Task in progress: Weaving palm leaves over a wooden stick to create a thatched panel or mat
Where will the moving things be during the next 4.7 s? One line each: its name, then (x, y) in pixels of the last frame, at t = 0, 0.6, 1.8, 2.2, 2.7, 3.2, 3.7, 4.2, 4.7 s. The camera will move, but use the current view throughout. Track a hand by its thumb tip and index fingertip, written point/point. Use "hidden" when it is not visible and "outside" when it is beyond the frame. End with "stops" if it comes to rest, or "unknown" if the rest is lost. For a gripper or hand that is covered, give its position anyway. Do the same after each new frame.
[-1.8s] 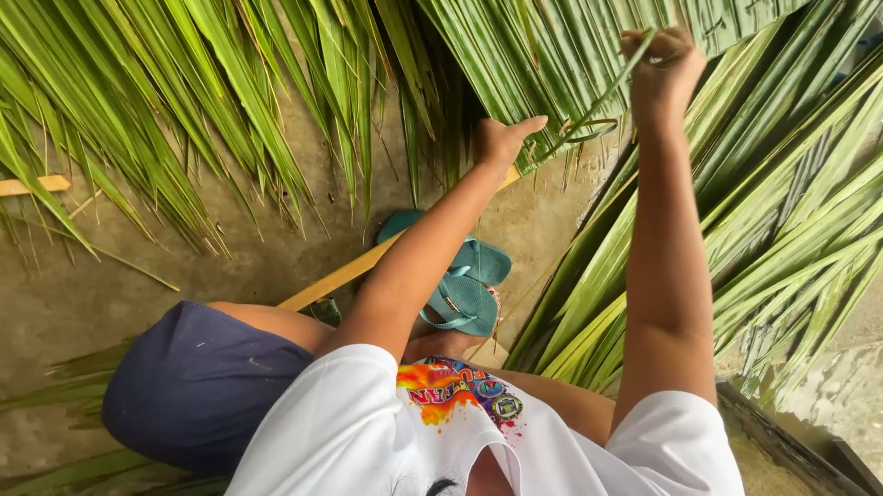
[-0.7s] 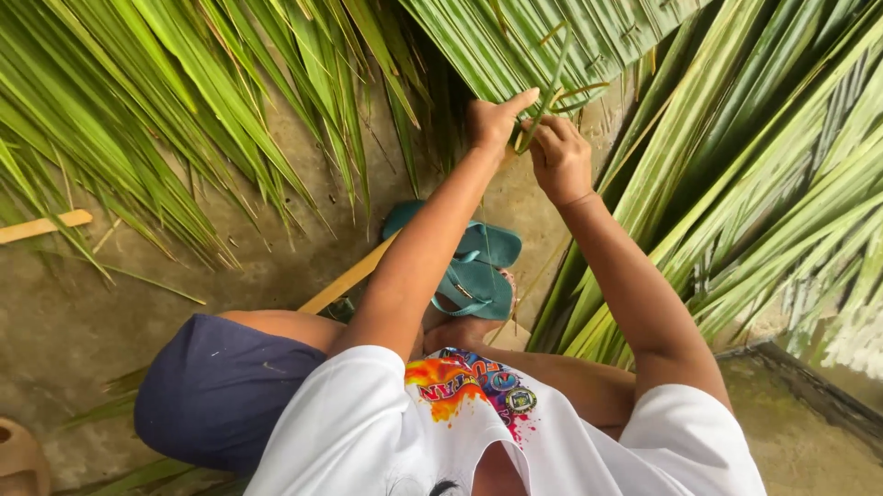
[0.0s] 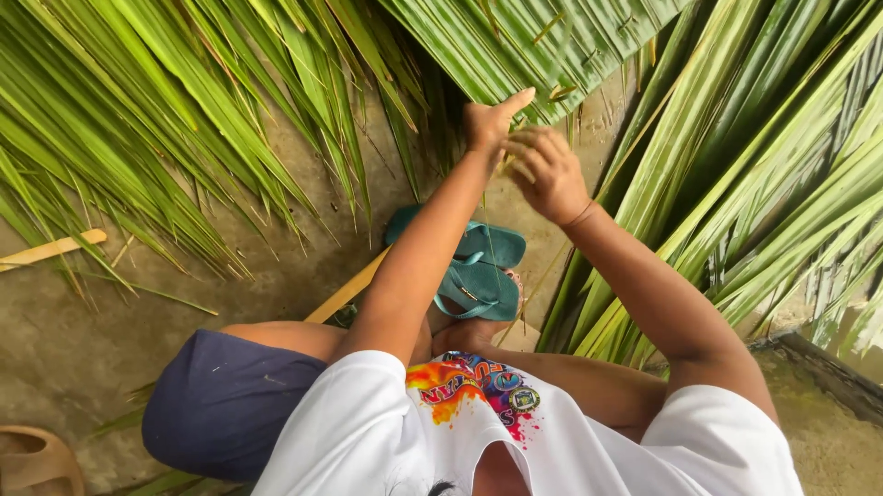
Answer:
flat wooden stick: (359, 282) (358, 286) (462, 189) (427, 210) stops
thin stitching strip: (552, 76) (499, 115) (552, 79) stops
long green palm leaves: hidden hidden hidden (754, 204) (785, 165) (797, 154) (458, 180) (486, 188) (484, 185)
left hand: (527, 94)/(508, 120) (547, 90)/(526, 113) (515, 111)/(490, 122) (476, 98)/(474, 112) (435, 69)/(436, 73) (369, 31)/(385, 20) (347, 134)/(383, 135) (460, 157)/(450, 145) (455, 159)/(422, 164)
right hand: (504, 169)/(504, 142) (511, 126)/(509, 150) (762, 123)/(799, 103) (762, 149)/(792, 151) (819, 134)/(834, 133) (824, 173)/(862, 139) (509, 223)/(515, 213) (498, 185)/(508, 179) (498, 191)/(507, 186)

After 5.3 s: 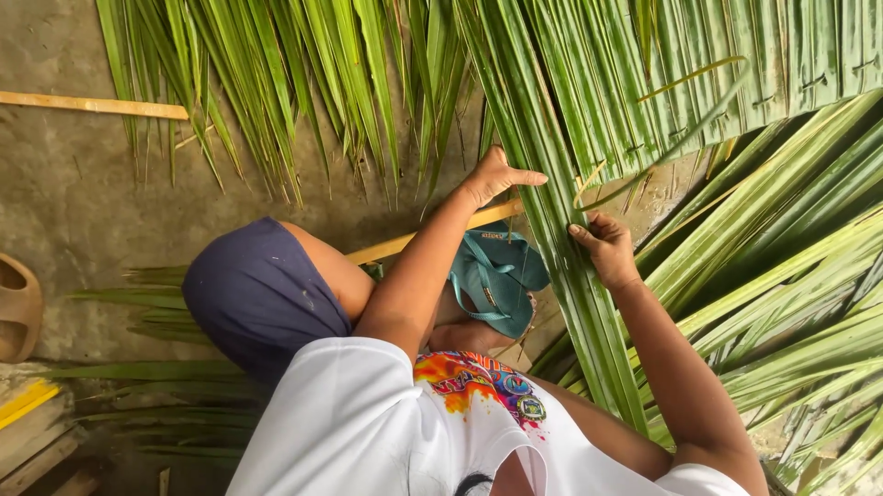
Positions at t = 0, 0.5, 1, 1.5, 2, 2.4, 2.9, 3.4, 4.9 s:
long green palm leaves: (552, 214) (554, 213) (554, 205) (562, 209) (562, 215) (564, 217) (569, 224) (590, 237) (578, 226)
left hand: (559, 181)/(509, 174) (569, 174)/(514, 166) (570, 164)/(532, 159) (556, 166)/(543, 158) (554, 179)/(540, 172) (579, 187)/(552, 178) (565, 193)/(547, 185) (578, 205)/(564, 197) (586, 198)/(569, 182)
right hand: (565, 227)/(573, 223) (564, 225)/(574, 222) (564, 218)/(573, 230) (569, 222)/(575, 223) (566, 221)/(576, 216) (567, 222)/(577, 215) (573, 230)/(583, 221) (595, 241)/(604, 230) (586, 238)/(595, 234)

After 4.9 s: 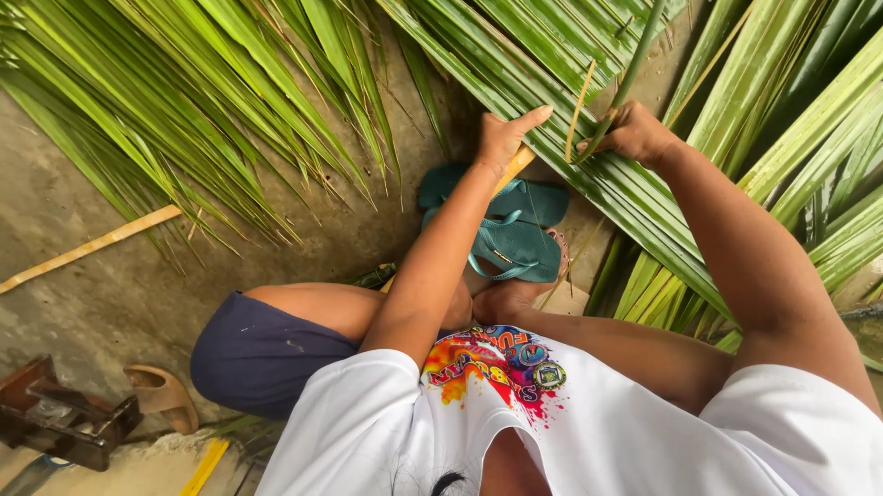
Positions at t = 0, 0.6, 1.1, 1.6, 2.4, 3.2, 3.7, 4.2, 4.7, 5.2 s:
woven palm leaf panel: (579, 28) (579, 28) (579, 28) (579, 28) (543, 26) (517, 31) (509, 28) (509, 29) (523, 23) (521, 16)
flat wooden stick: (513, 168) (513, 168) (513, 168) (513, 168) (474, 188) (393, 234) (505, 138) (501, 148) (508, 149) (510, 146)
long green palm leaves: (566, 145) (572, 145) (554, 133) (542, 115) (483, 74) (477, 63) (464, 56) (455, 55) (461, 55) (463, 50)
left hand: (558, 114)/(536, 102) (550, 106)/(516, 137) (545, 103)/(515, 135) (545, 104)/(529, 108) (464, 81)/(468, 75) (521, 85)/(522, 81) (522, 81)/(521, 78) (522, 89)/(521, 88) (544, 75)/(510, 95) (543, 75)/(508, 95)
right hand: (580, 153)/(590, 144) (603, 148)/(619, 116) (560, 155)/(583, 130) (551, 107)/(558, 119) (548, 108)/(550, 109) (554, 91)/(550, 84) (551, 83)/(546, 79) (588, 108)/(581, 106) (555, 83)/(554, 89) (576, 93)/(565, 95)

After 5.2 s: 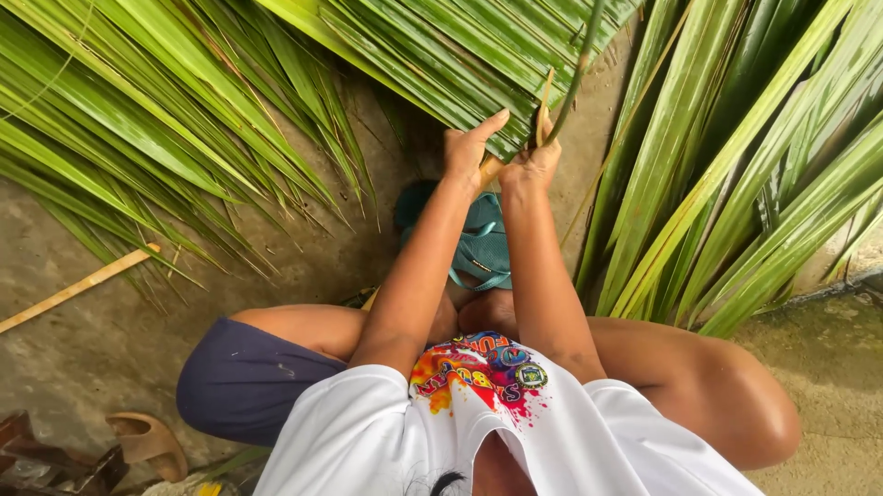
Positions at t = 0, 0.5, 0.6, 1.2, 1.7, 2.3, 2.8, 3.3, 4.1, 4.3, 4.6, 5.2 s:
woven palm leaf panel: (483, 55) (477, 51) (476, 51) (475, 52) (469, 47) (477, 49) (478, 47) (471, 55) (480, 51) (483, 49) (490, 49) (504, 36)
flat wooden stick: (488, 171) (486, 167) (485, 166) (491, 163) (373, 298) (493, 167) (492, 167) (488, 163) (502, 157) (503, 157) (501, 161) (377, 296)
long green palm leaves: (435, 83) (428, 76) (426, 77) (426, 79) (423, 75) (433, 74) (433, 72) (429, 73) (444, 65) (440, 61) stops
left hand: (513, 103)/(482, 122) (514, 97)/(488, 115) (515, 95)/(485, 116) (515, 100)/(476, 119) (495, 104)/(492, 128) (508, 100)/(479, 116) (535, 90)/(494, 110) (498, 101)/(494, 120) (519, 90)/(512, 114) (519, 91)/(508, 119) (518, 99)/(514, 114) (512, 98)/(516, 93)
right hand: (548, 114)/(538, 117) (507, 147)/(511, 137) (509, 142)/(517, 137) (525, 128)/(548, 107) (500, 115)/(537, 94) (558, 114)/(553, 106) (538, 124)/(542, 107) (500, 159)/(492, 154) (526, 144)/(507, 165) (545, 141)/(530, 142) (544, 86)/(545, 88) (541, 82)/(548, 80)

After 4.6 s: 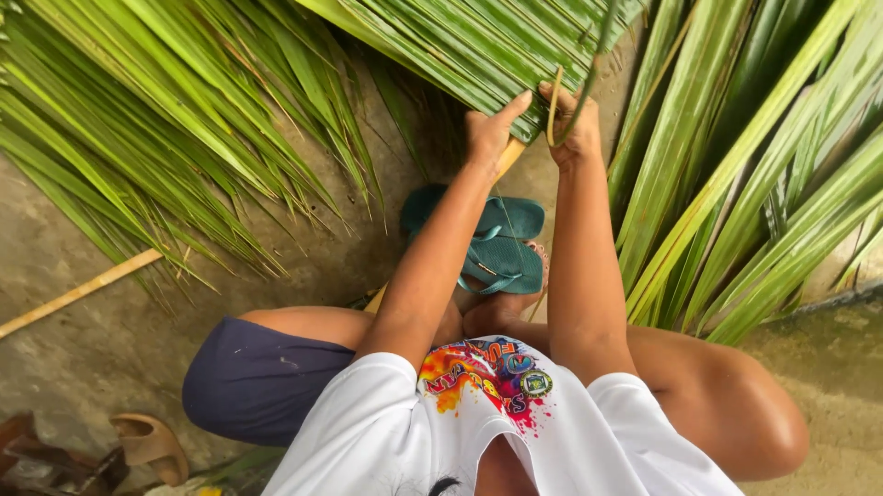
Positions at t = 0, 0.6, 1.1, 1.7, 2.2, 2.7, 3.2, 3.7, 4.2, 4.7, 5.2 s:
woven palm leaf panel: (497, 48) (510, 36) (506, 35) (514, 22) (516, 41) (556, 23) (553, 24) (546, 30) (542, 35) (537, 25) (519, 36)
flat wooden stick: (506, 160) (380, 294) (393, 280) (394, 275) (403, 266) (410, 257) (410, 257) (411, 260) (409, 262) (403, 275) (382, 291)
thin stitching strip: (588, 85) (588, 85) (588, 85) (591, 102) (521, 171) (532, 132) (517, 166) (507, 239) (479, 208) (508, 196) (631, 87)
long green palm leaves: (441, 66) (443, 64) (439, 58) (444, 60) (455, 74) (470, 71) (469, 72) (467, 72) (468, 70) (465, 58) (456, 55)
left hand: (524, 97)/(519, 113) (518, 96)/(522, 92) (522, 79)/(510, 106) (531, 91)/(508, 131) (528, 92)/(495, 131) (530, 87)/(511, 126) (531, 87)/(509, 126) (532, 88)/(509, 126) (530, 89)/(518, 117) (538, 85)/(516, 121) (527, 74)/(520, 83)
right hand: (550, 86)/(551, 88) (547, 82)/(553, 81) (570, 86)/(564, 82) (617, 37)/(649, 25) outside (563, 90)/(573, 91) (548, 95)/(556, 96) (551, 94)/(556, 97) (545, 88)/(549, 93) (547, 83)/(549, 82) (546, 104)/(548, 91)

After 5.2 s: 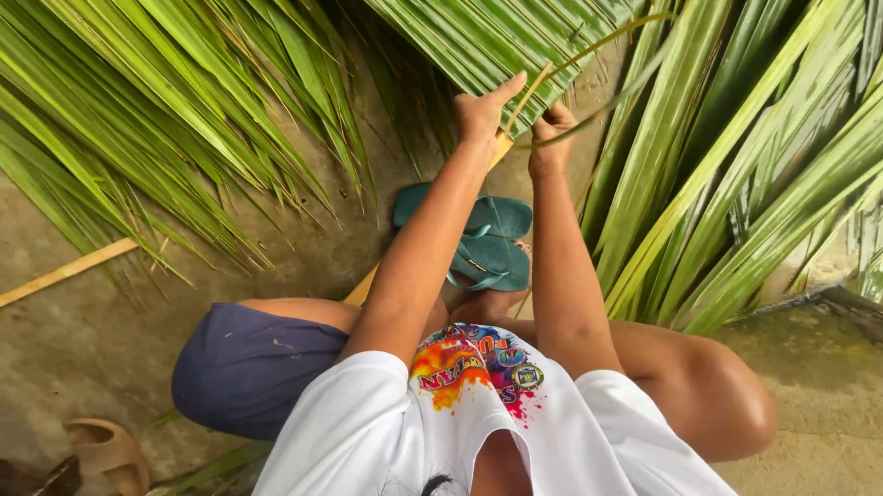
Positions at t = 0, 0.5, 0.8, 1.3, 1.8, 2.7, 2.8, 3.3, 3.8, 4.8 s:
woven palm leaf panel: (510, 41) (502, 44) (494, 43) (500, 46) (504, 47) (501, 44) (497, 39) (516, 31) (526, 24) (505, 18)
flat wooden stick: (364, 287) (493, 158) (490, 156) (494, 159) (496, 160) (495, 162) (490, 162) (372, 281) (375, 273) (370, 271)
thin stitching strip: (628, 90) (512, 92) (513, 89) (521, 105) (512, 144) (533, 138) (552, 122) (541, 133) (492, 112) (548, 72)
long green palm leaves: (448, 55) (441, 56) (433, 52) (439, 56) (442, 55) (438, 51) (435, 50) (436, 60) stops
left hand: (517, 78)/(508, 88) (517, 90)/(510, 95) (506, 84)/(500, 104) (514, 91)/(515, 107) (521, 94)/(518, 106) (519, 97)/(516, 102) (514, 95)/(507, 112) (520, 98)/(496, 117) (519, 98)/(486, 122) (502, 91)/(496, 113)
right hand: (531, 110)/(533, 98) (540, 100)/(545, 106) (535, 108)/(546, 112) (533, 94)/(532, 105) (540, 88)/(539, 102) (535, 113)/(531, 114) (549, 119)/(542, 117) (522, 124)/(519, 127) (381, 327)/(390, 297) outside

